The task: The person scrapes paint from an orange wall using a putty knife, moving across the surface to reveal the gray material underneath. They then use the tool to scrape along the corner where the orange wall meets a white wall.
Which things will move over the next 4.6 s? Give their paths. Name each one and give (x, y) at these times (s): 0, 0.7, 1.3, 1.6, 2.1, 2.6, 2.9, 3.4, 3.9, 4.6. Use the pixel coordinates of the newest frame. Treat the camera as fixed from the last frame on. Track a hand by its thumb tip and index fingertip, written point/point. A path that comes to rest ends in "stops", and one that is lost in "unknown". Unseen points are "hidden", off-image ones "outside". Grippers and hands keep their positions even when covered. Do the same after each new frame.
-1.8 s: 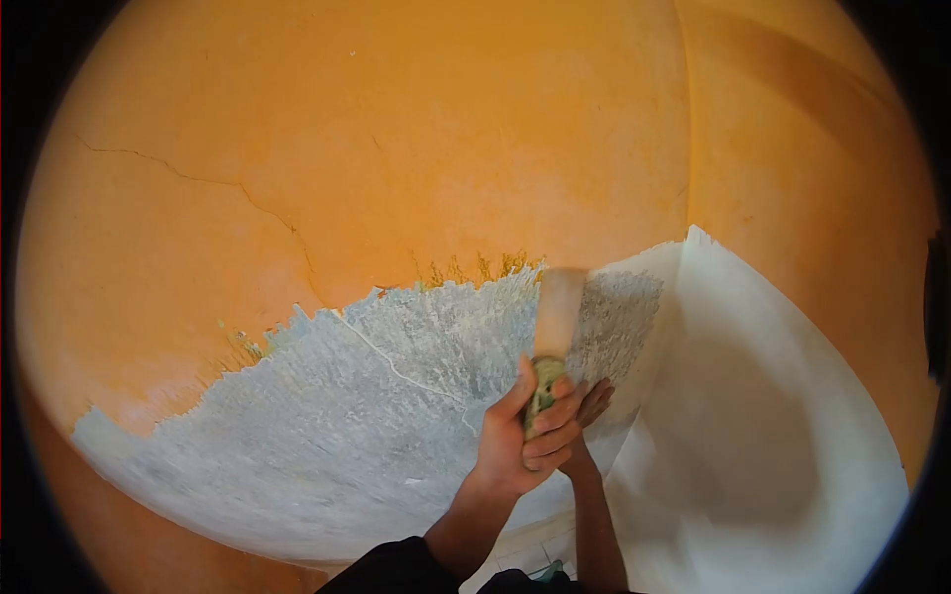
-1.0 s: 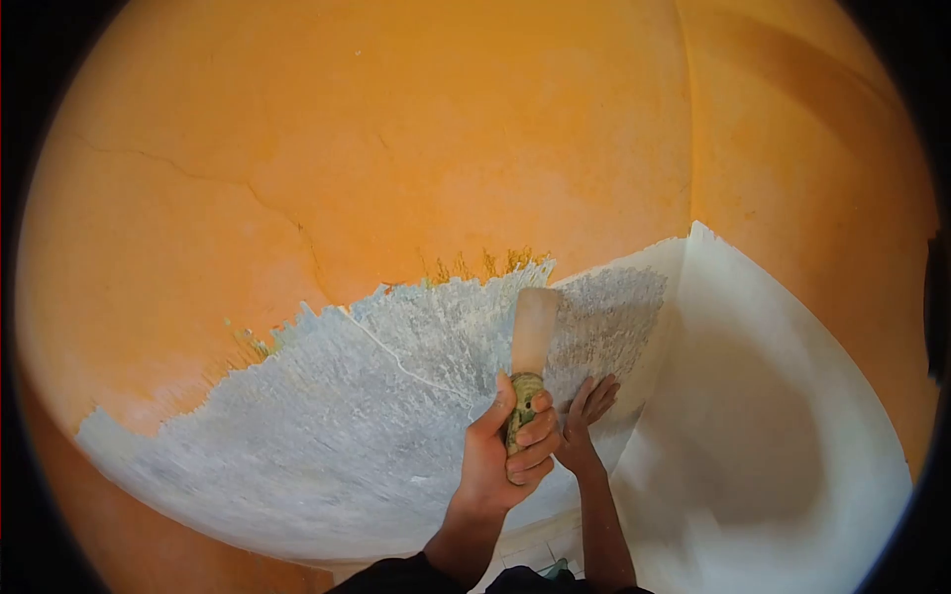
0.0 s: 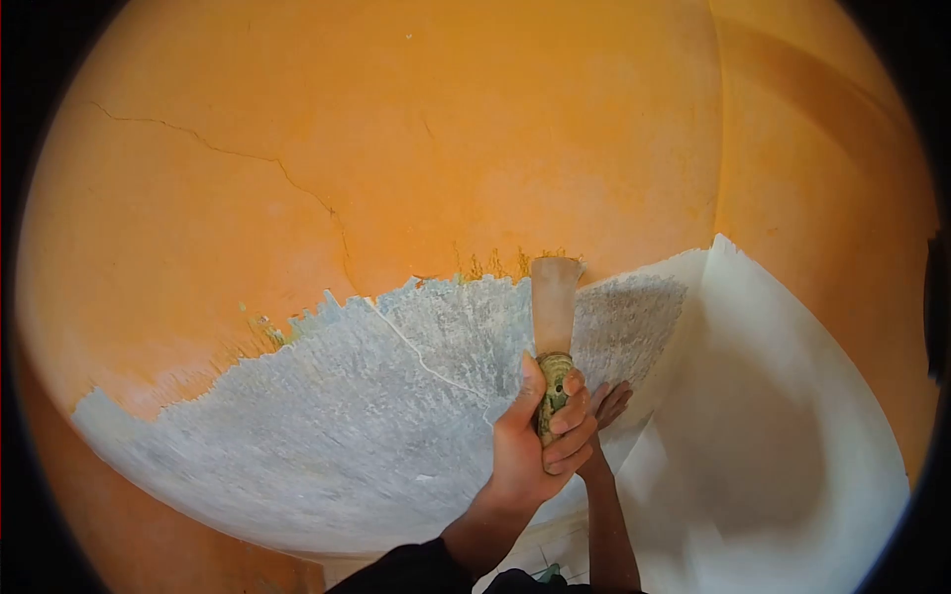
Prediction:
putty knife with green handle: (554, 347) (587, 354) (579, 375) (595, 354) (605, 360) (610, 343) (609, 346) (613, 347) (605, 348) (600, 349)
left hand: (510, 369)/(560, 396) (549, 376)/(596, 397) (556, 375)/(596, 402) (563, 370)/(604, 398) (567, 370)/(604, 401) (571, 361)/(608, 393) (577, 356)/(613, 389) (583, 356)/(621, 386) (574, 358)/(611, 388) (563, 370)/(605, 396)

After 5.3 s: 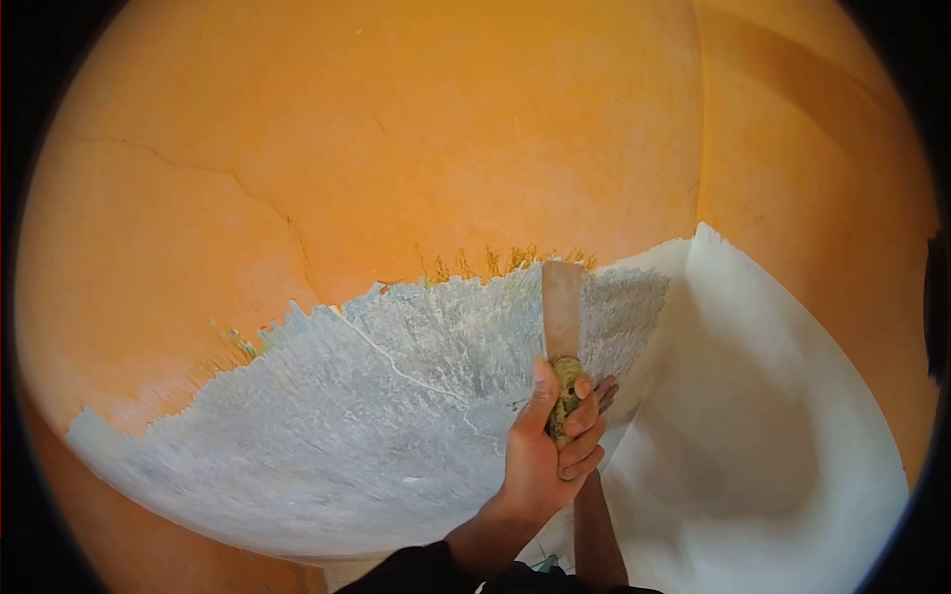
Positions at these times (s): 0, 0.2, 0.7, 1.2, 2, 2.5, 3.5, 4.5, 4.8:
putty knife with green handle: (563, 350) (571, 339) (594, 336) (599, 338) (599, 359) (604, 351) (620, 338) (624, 335) (602, 353)
left hand: (522, 375)/(571, 398) (533, 364)/(582, 388) (558, 356)/(608, 380) (566, 358)/(618, 382) (581, 362)/(620, 394) (577, 352)/(619, 387) (579, 346)/(615, 380) (601, 340)/(632, 373) (581, 355)/(617, 387)

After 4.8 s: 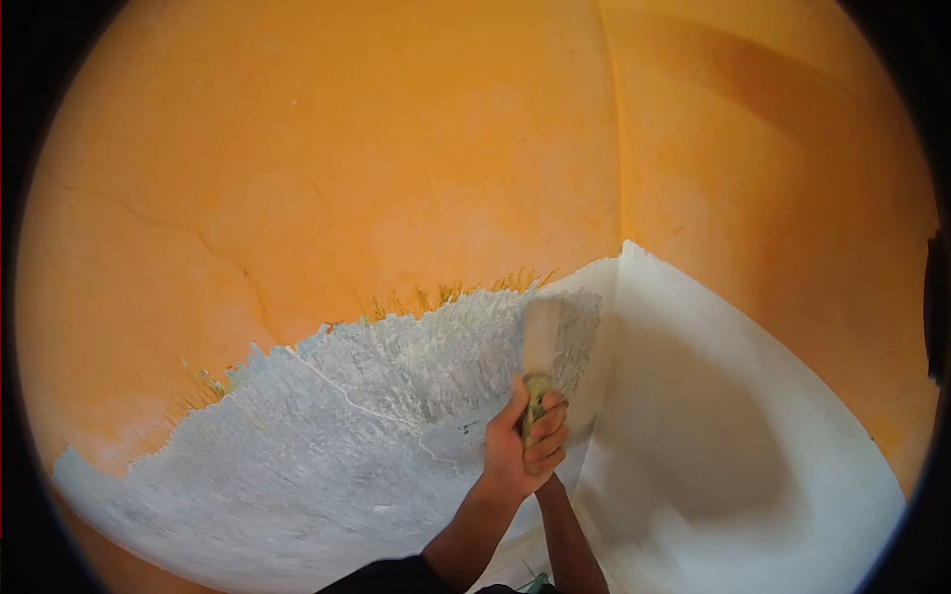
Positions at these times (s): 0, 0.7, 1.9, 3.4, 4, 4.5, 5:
putty knife with green handle: (536, 371) (527, 383) (560, 330) (536, 383) (582, 403) (594, 389) (598, 395)
left hand: (518, 375)/(554, 401) (514, 399)/(530, 383) (264, 496)/(275, 489) (265, 497)/(279, 490) (270, 496)/(283, 491) (276, 493)/(287, 490) (278, 498)/(286, 493)

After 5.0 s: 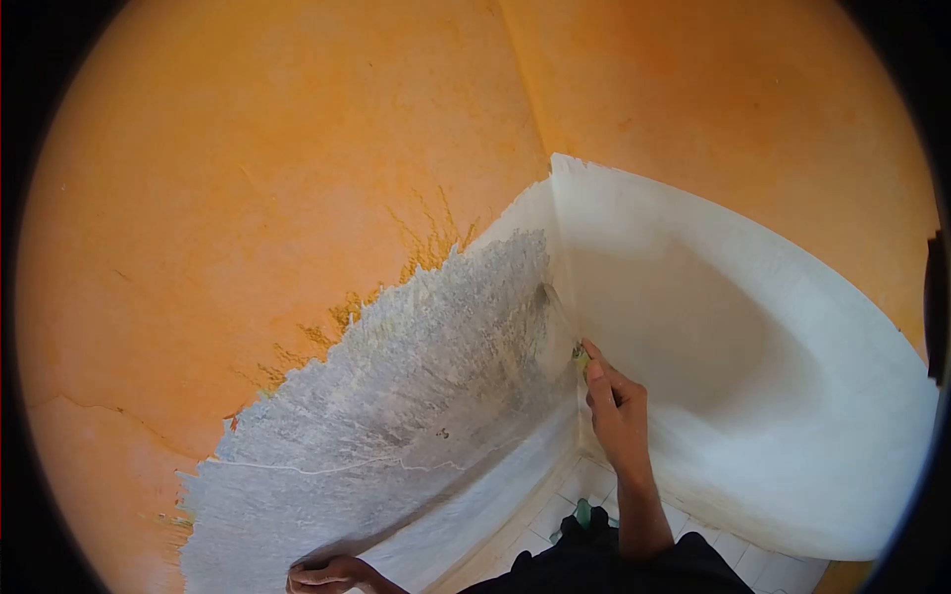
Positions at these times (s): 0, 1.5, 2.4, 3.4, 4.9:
putty knife with green handle: (575, 343) (568, 365) (552, 379) stops
right hand: (591, 368)/(585, 352) (576, 402)/(577, 380) (559, 413)/(560, 389) (568, 410)/(568, 386) (555, 414)/(558, 390)

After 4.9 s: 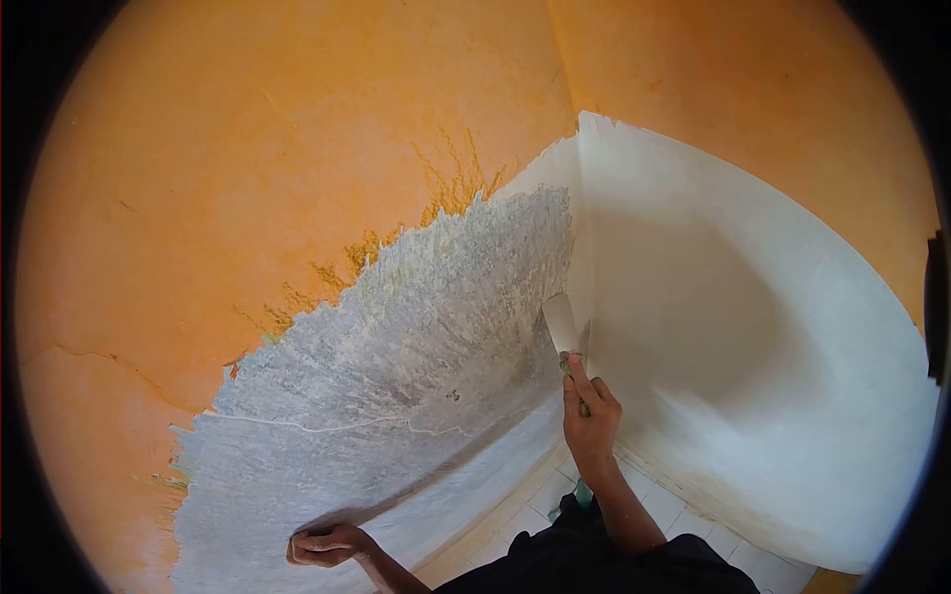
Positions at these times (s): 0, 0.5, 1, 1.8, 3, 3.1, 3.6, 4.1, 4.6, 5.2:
putty knife with green handle: (569, 350) (551, 372) (542, 378) (555, 363) (549, 365) (572, 344) (566, 357) (568, 358) (569, 358) (587, 330)
left hand: (301, 543)/(305, 532) (511, 429)/(530, 414) (530, 391)/(560, 389) (539, 377)/(575, 389) (533, 378)/(565, 390) (559, 364)/(588, 377) (557, 374)/(584, 386) (566, 368)/(594, 379) (562, 371)/(587, 382) (577, 345)/(604, 357)
right hand: (568, 383)/(573, 358) (557, 409)/(559, 375) (645, 376)/(647, 355) (734, 370)/(736, 361) (704, 348)/(702, 346) (702, 355)/(700, 351) stops

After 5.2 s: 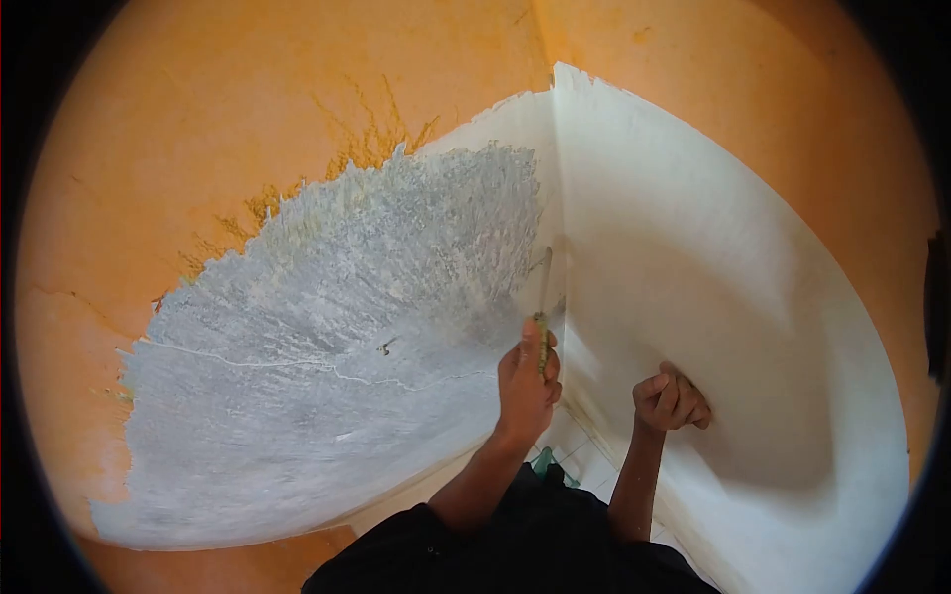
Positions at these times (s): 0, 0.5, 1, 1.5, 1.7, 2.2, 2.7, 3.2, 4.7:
putty knife with green handle: (541, 312) (498, 354) (503, 354) (498, 353) (495, 356) (494, 357) (505, 348) stops
left hand: (526, 326)/(555, 345) (485, 366)/(513, 385) (491, 363)/(517, 382) (483, 362)/(508, 382) (477, 361)/(503, 384) (481, 355)/(501, 379) (493, 351)/(511, 372) (489, 350)/(510, 371) (488, 355)/(517, 375)

